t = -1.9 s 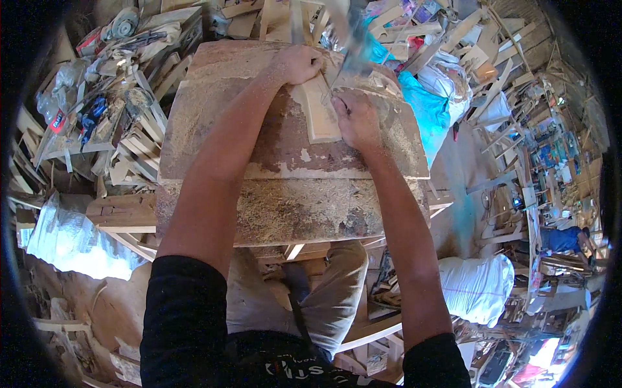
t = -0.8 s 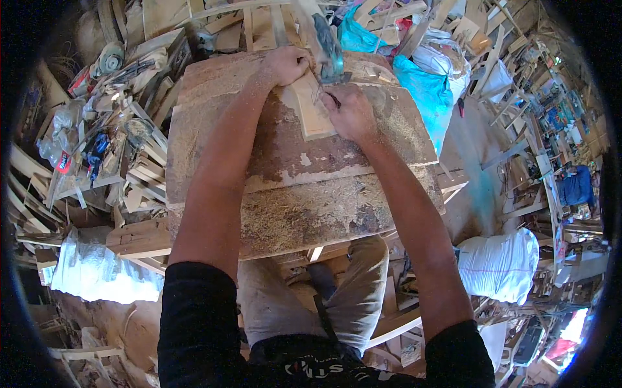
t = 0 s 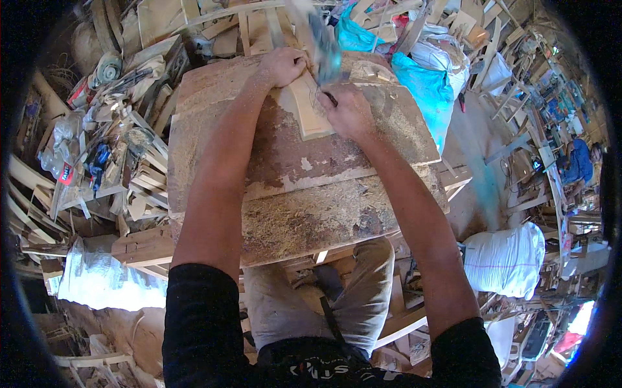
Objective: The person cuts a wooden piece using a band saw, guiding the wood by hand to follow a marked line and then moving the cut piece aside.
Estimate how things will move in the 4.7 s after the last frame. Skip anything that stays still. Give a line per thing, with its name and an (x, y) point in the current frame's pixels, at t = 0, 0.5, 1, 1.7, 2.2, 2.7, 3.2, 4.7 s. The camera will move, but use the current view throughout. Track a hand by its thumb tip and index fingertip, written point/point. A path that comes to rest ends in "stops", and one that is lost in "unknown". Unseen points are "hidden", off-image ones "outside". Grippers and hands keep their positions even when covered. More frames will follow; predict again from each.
curved light wooden piece: (307, 99) (304, 99) (299, 97) (304, 94) (304, 91) (305, 89) (305, 88) (304, 83)
left hand: (301, 60)/(303, 61) (301, 59)/(302, 59) (288, 67)/(277, 51) (298, 73)/(284, 56) (297, 70)/(284, 56) (297, 70)/(285, 57) (298, 69)/(285, 56) (297, 63)/(288, 48)
right hand: (321, 98)/(325, 92) (317, 94)/(321, 86) (317, 93)/(309, 82) (319, 91)/(318, 83) (317, 90)/(317, 80) (319, 87)/(321, 79) (320, 84)/(321, 79) (314, 81)/(316, 71)

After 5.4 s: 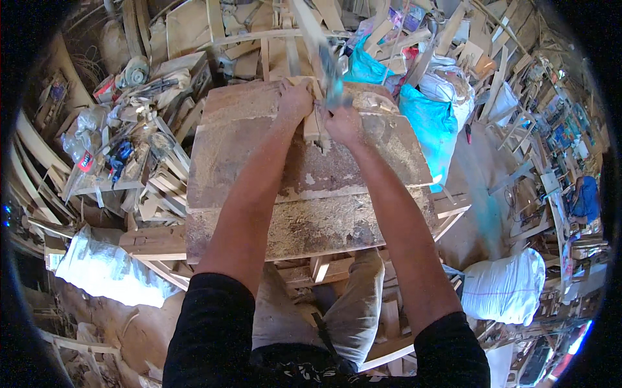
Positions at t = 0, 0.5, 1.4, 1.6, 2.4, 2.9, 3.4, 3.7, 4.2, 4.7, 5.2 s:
curved light wooden piece: (310, 112) (271, 127) (225, 186) (238, 183) (261, 160) (264, 150) (264, 149) stops
thin wooden offcut strip: hidden (331, 113) (391, 248) hidden hidden hidden hidden hidden hidden hidden hidden
left hand: (310, 90)/(309, 81) (285, 108)/(281, 90) (210, 211)/(200, 187) (217, 208)/(211, 189) (253, 179)/(235, 149) (252, 166)/(241, 136) (250, 164)/(242, 130) (248, 164)/(244, 127) (247, 160)/(244, 126) (249, 159)/(247, 125) (250, 159)/(241, 128)
right hand: (324, 110)/(327, 106) (336, 134)/(337, 121) (397, 259)/(397, 258) (409, 239)/(408, 241) (252, 140)/(258, 133) (253, 132)/(260, 117) (250, 132)/(261, 116) (251, 132)/(261, 114) stops

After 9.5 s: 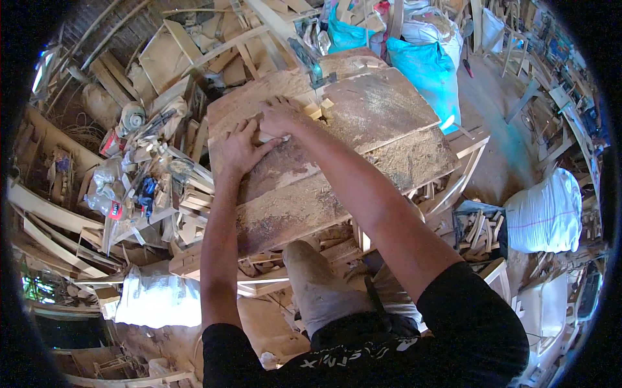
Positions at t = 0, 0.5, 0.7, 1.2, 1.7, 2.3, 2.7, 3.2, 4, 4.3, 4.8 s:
curved light wooden piece: (278, 126) (265, 139) (281, 145) (280, 137) (281, 133) stops
left hand: (279, 142)/(256, 121) (267, 156)/(253, 138) (265, 154)/(256, 129) (269, 156)/(259, 141) (267, 149)/(258, 135) (267, 145)/(257, 133) (267, 146)/(257, 132) (268, 149)/(259, 136) stops
right hand: (264, 121)/(264, 102) (272, 133)/(263, 111) (313, 180)/(295, 165) (269, 129)/(264, 117) (265, 120)/(270, 102) (263, 119)/(266, 102) stops

